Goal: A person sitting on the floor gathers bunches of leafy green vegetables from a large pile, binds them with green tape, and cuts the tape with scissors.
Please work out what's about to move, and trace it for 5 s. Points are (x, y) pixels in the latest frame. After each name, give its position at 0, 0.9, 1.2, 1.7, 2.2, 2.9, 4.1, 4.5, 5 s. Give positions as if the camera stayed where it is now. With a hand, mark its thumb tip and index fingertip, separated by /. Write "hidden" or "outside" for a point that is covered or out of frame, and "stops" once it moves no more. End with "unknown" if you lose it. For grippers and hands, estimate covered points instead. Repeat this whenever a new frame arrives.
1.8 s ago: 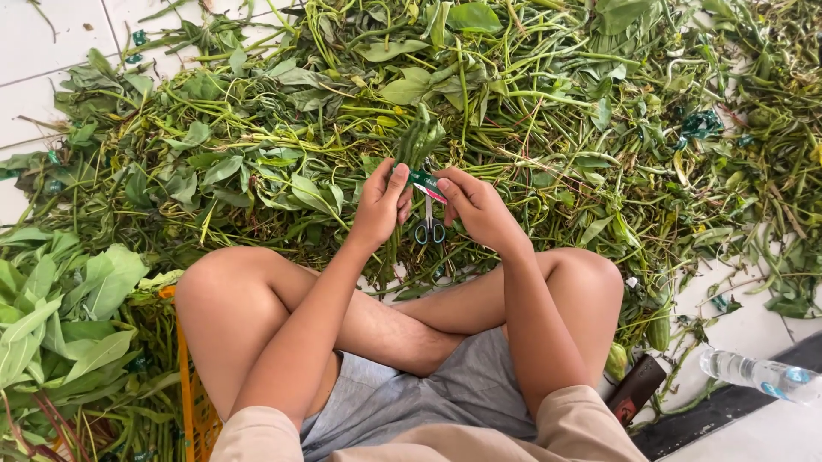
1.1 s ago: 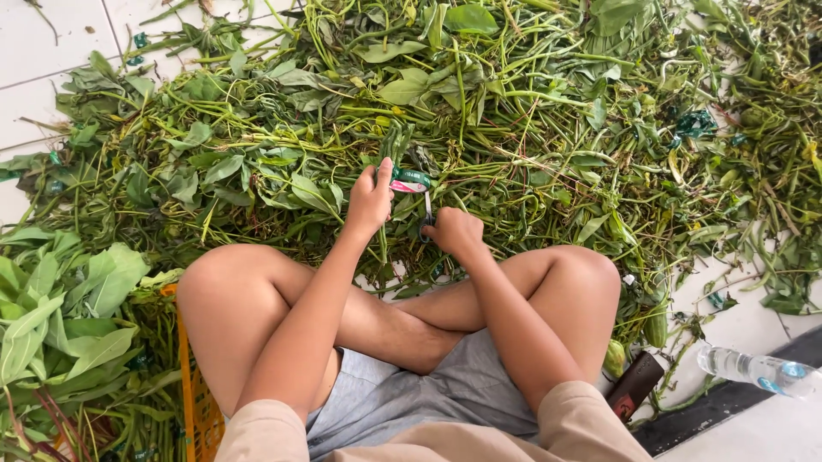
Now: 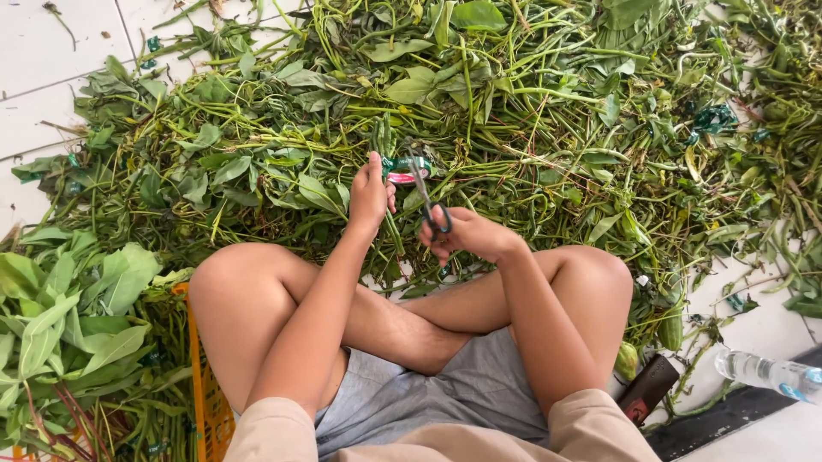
scissors with black and teal handles: (429, 205) (413, 202) (411, 203) (418, 213) (452, 209) hidden hidden (443, 201) (443, 201)
roll of green tape: (407, 172) (418, 165) (416, 166) (413, 204) (413, 212) stops
taped bundle of green stems: (384, 167) (385, 164) (385, 165) (378, 164) (373, 166) (390, 185) outside hidden hidden
left hand: (371, 154)/(388, 179) (374, 152)/(389, 177) (375, 153)/(391, 179) (388, 151)/(388, 171) (383, 153)/(391, 175) (399, 184)/(392, 172) (155, 397)/(92, 421) (336, 211)/(294, 189) (415, 191)/(399, 183)
right hand: (432, 202)/(429, 235) (427, 194)/(411, 231) (424, 193)/(411, 229) (414, 213)/(421, 237) (454, 223)/(471, 233) (403, 228)/(396, 215) (406, 229)/(402, 221) (441, 215)/(438, 204) (473, 193)/(476, 180)

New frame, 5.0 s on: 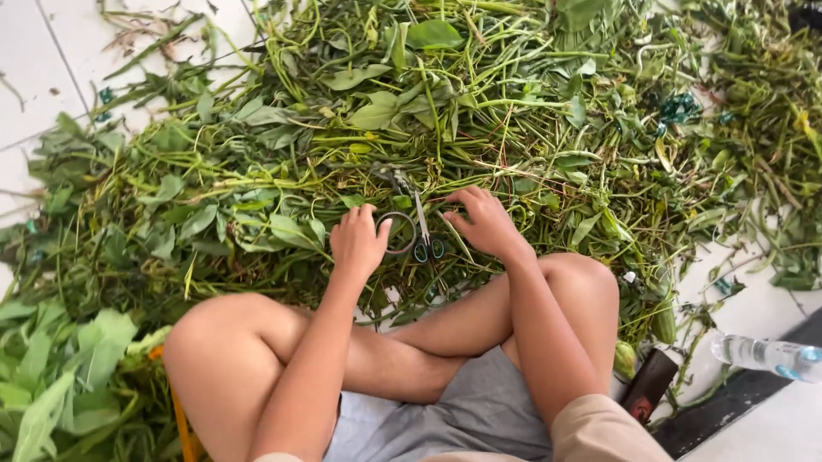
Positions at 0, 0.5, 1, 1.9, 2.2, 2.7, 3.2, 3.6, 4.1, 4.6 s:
leafy sprig with thin red stem: hidden (436, 150) (392, 177) (358, 182) (321, 176) (289, 182) (278, 179) (274, 173) stops
left hand: (386, 221)/(370, 214) (393, 212)/(387, 211) (392, 201)/(389, 199) (357, 182)/(359, 187) (314, 173)/(318, 180) (293, 176)/(296, 186) (308, 175)/(290, 182) (332, 180)/(310, 178) (341, 177)/(323, 173) (352, 179)/(338, 174)
right hand: (444, 217)/(445, 202) (445, 169)/(455, 147) (423, 188)/(424, 179) (432, 186)/(432, 172) (446, 174)/(451, 173) (481, 136)/(479, 136) (540, 136)/(532, 127) (486, 152)/(474, 144) (508, 196)/(516, 195) (498, 192)/(506, 186)

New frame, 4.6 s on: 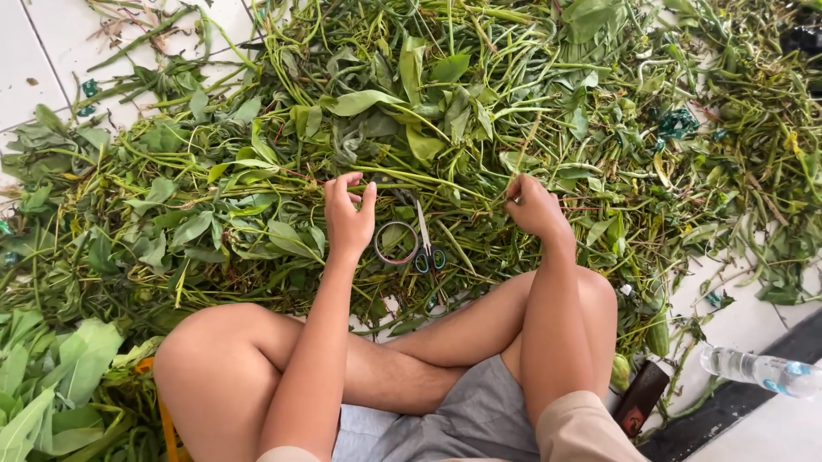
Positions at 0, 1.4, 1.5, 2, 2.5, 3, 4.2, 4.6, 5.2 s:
bunch of long leafy green stalks: (430, 118) (526, 86) (481, 86) (417, 114) (408, 117) (342, 91) (323, 96) (366, 111) (367, 126)
left hand: (367, 181)/(352, 175) (379, 179)/(376, 179) (397, 188)/(398, 193) (409, 198)/(399, 185) (390, 224)/(379, 202) (332, 167)/(290, 159) (332, 175)/(350, 188) (409, 184)/(394, 187) (374, 183)/(374, 206)
right hand: (513, 200)/(521, 194) (552, 164)/(552, 152) (512, 164)/(492, 177) (445, 178)/(440, 177) (494, 162)/(482, 147) (495, 156)/(483, 154) (497, 164)/(491, 149) (423, 189)/(415, 180) (388, 234)/(383, 199)

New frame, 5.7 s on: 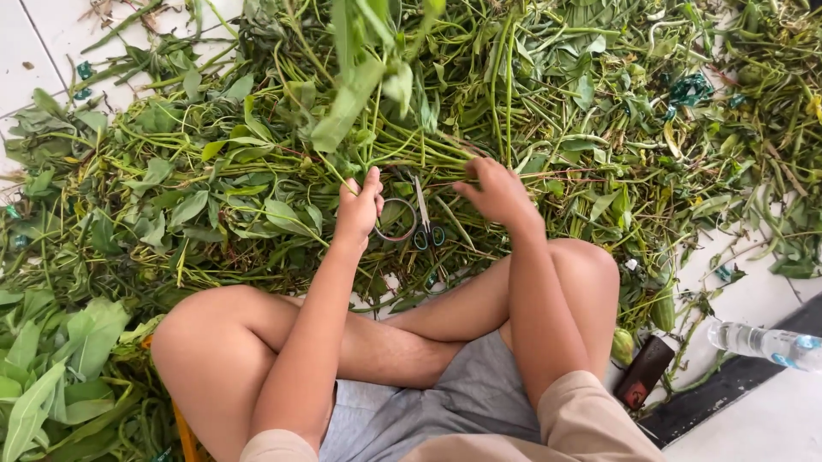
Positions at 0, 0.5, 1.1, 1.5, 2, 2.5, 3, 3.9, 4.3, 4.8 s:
bunch of long leafy green stalks: (360, 109) (295, 103) (264, 107) (250, 111) (260, 115) (270, 119) (262, 122) (267, 121) (371, 113) (359, 111)
red-stemmed leafy stalk: hidden hidden hidden hidden hidden hidden (376, 166) (556, 62) (395, 111) (380, 112)
left hand: (374, 164)/(375, 191) (315, 146)/(336, 156) (287, 150)/(304, 151) (278, 148)/(295, 150) (287, 147)/(304, 148) (294, 146)/(310, 180) (289, 143)/(297, 191) (295, 143)/(307, 180) (379, 164)/(397, 177) (372, 169)/(386, 174)
right hand: (454, 189)/(464, 172) (450, 198)/(456, 191) (439, 210)/(444, 209) (410, 207)/(408, 173) (388, 194)/(381, 179) (370, 203)/(372, 197) (389, 171)/(391, 173) (534, 125)/(528, 118) (387, 191)/(378, 180) (408, 200)/(408, 187)

